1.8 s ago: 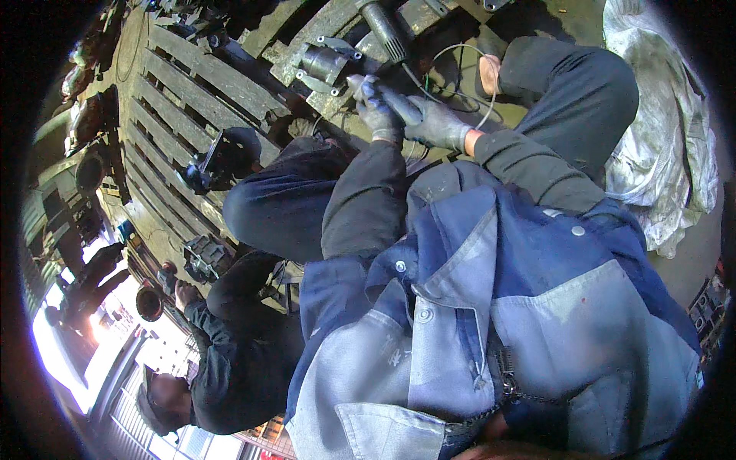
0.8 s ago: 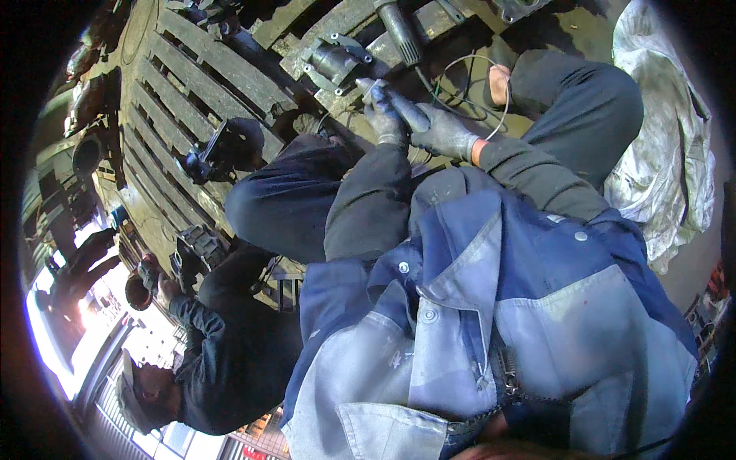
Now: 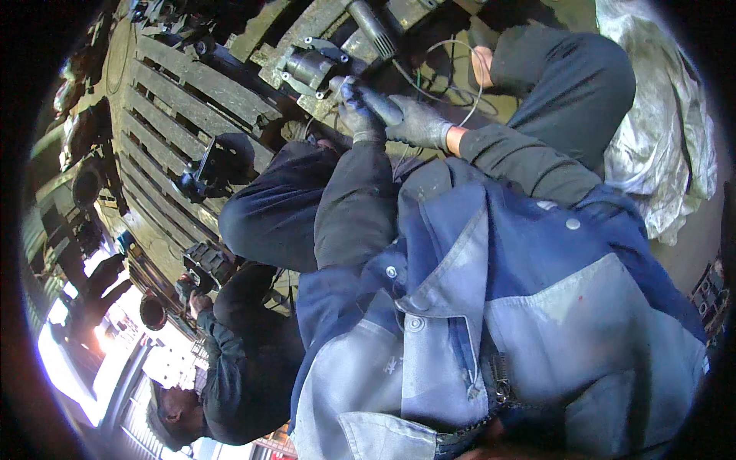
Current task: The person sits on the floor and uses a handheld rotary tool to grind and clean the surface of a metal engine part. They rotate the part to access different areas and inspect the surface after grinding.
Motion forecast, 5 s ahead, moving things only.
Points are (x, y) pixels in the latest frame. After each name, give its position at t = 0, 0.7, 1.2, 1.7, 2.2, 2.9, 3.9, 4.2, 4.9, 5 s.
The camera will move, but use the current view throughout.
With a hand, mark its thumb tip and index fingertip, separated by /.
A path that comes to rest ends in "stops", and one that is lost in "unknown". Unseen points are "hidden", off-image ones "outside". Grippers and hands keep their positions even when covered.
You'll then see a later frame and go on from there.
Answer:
dark gray die grinder with stepped metal nose: (374, 101) (380, 106) (381, 103) (375, 76) (401, 15) outside outside stops
gray die grinder with ball tip: (370, 28) (370, 28) (370, 28) (370, 28) (370, 28) (370, 28) (368, 12) (322, 27) (305, 4) (316, 6)
left hand: (347, 86)/(357, 81) (348, 86)/(359, 80) (386, 86)/(388, 80) (393, 60)/(378, 58) (392, 65)/(375, 45) (410, 98)/(391, 61) (405, 94)/(384, 60) (372, 34)/(367, 35) (341, 58)/(291, 76) (335, 69)/(288, 70)
right hand: (389, 136)/(390, 106) (386, 137)/(391, 104) (406, 136)/(401, 100) (426, 116)/(418, 82) (422, 57)/(433, 28) (401, 12)/outside (373, 44)/(389, 23) (362, 24)/(359, 21) (341, 16)/outside (353, 19)/outside

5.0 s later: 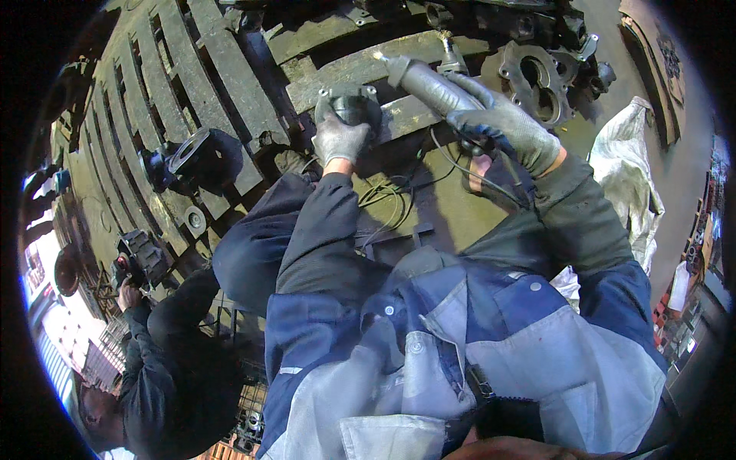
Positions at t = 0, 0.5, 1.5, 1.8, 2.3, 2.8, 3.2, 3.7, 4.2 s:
gray die grinder with ball tip: (435, 91) (428, 123) (434, 131) (422, 120) (416, 115) (436, 135) (435, 97) (434, 115) (423, 123)
flanged cast metal housing: (351, 112) (348, 114) (348, 121) (348, 121) (348, 121) (348, 121) (353, 112) (344, 118) (333, 118)
left hand: (368, 125)/(320, 99) (367, 130)/(345, 104) (418, 110)/(435, 111) (406, 100)/(429, 96) (400, 97)/(422, 93) (420, 108)/(429, 109) (363, 130)/(327, 102) (333, 114)/(339, 91) (393, 105)/(417, 104)
right hand: (452, 123)/(446, 85) (449, 148)/(445, 120) (451, 152)/(443, 119) (433, 127)/(438, 103) (421, 124)/(422, 102) (454, 147)/(449, 121) (470, 148)/(453, 86) (452, 132)/(440, 107) (428, 131)/(425, 113)

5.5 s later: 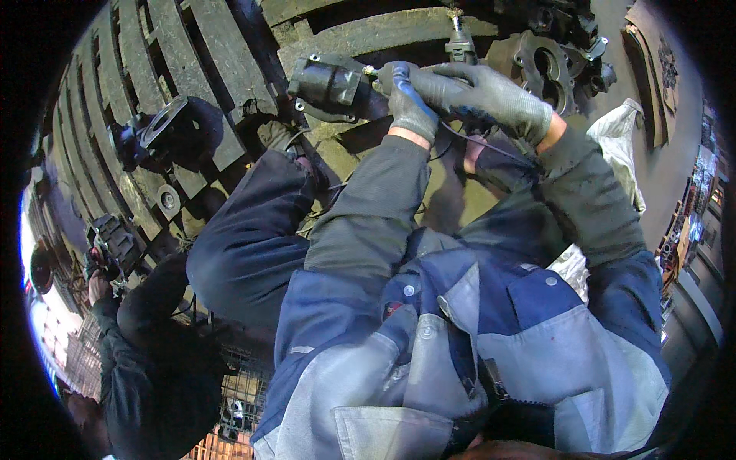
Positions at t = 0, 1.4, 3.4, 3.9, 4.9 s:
gray die grinder with ball tip: (435, 89) (535, 66) (414, 98) (423, 101) (438, 51)
left hand: (404, 67)/(416, 68) (339, 81)/(308, 85) (389, 74)/(407, 74) (396, 84)/(411, 84) (498, 163)/(475, 116)
right hand: (434, 93)/(430, 73) (483, 81)/(463, 50) (414, 90)/(407, 93) (428, 127)/(425, 93) (424, 73)/(444, 52)

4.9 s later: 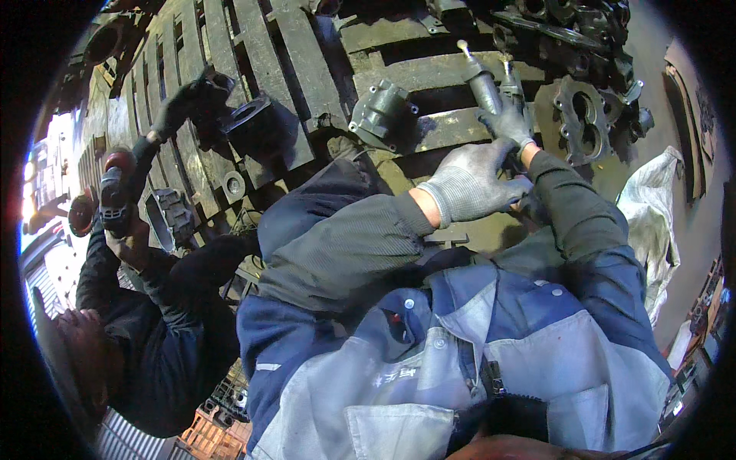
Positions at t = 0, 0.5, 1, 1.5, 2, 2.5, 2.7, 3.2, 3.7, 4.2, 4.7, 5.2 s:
gray die grinder with ball tip: (485, 92) (463, 99) (387, 106) stops
flanged cast metal housing: (383, 115) (383, 115) (375, 117) (412, 120) (437, 125) (421, 125) (424, 124) (440, 112) (516, 78) (535, 100) (529, 130) (540, 107)
left hand: (526, 188)/(512, 148) (546, 211)/(534, 151) (552, 166)/(524, 115) (556, 171)/(530, 129) (554, 192)/(545, 158) (548, 191)/(540, 169) (550, 192)/(537, 167) (550, 232)/(545, 193) (486, 144)/(496, 134) (510, 145)/(507, 101) (480, 113)/(481, 91) (473, 70)/(483, 56)
right hand: (477, 111)/(496, 94) (473, 122)/(488, 104) (379, 137)/(378, 91) (425, 108)/(427, 105) (458, 115)/(458, 112) (424, 142)/(440, 118) (419, 138)/(434, 120) (458, 117)/(459, 108) (559, 133)/(566, 67) (602, 177)/(590, 92) (582, 169)/(583, 134) (567, 155)/(566, 108)

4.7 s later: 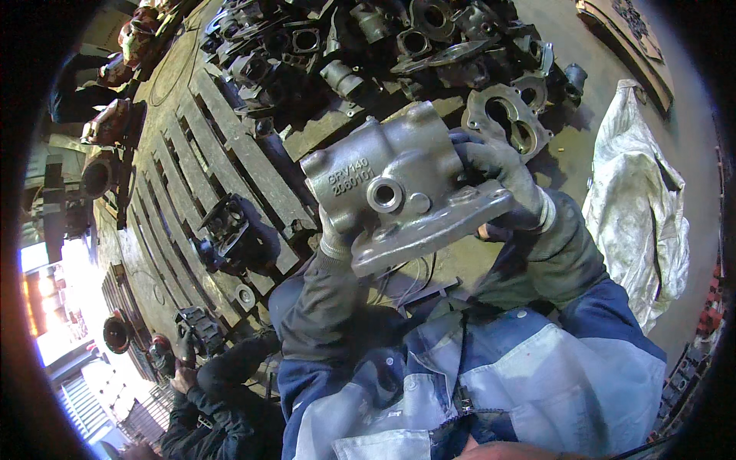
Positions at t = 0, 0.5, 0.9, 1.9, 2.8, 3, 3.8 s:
flanged cast metal housing: (403, 187) (413, 158) (411, 186) (231, 243) (221, 234) (221, 241) (207, 253)
slender metal hand file: hidden hidden hidden hidden (459, 144) (440, 161) (369, 307)
left hand: (369, 191)/(371, 168) (348, 161)/(357, 141) (356, 171)/(365, 145) (255, 192)/(275, 160) (194, 205)/(212, 177) (190, 226)/(206, 183) (183, 254)/(192, 202)
right hand: (450, 197)/(433, 168) (454, 184)/(433, 145) (439, 201)/(416, 160) (463, 150)/(464, 144) (447, 161)/(454, 149) (444, 179)/(439, 149) (403, 345)/(373, 296)

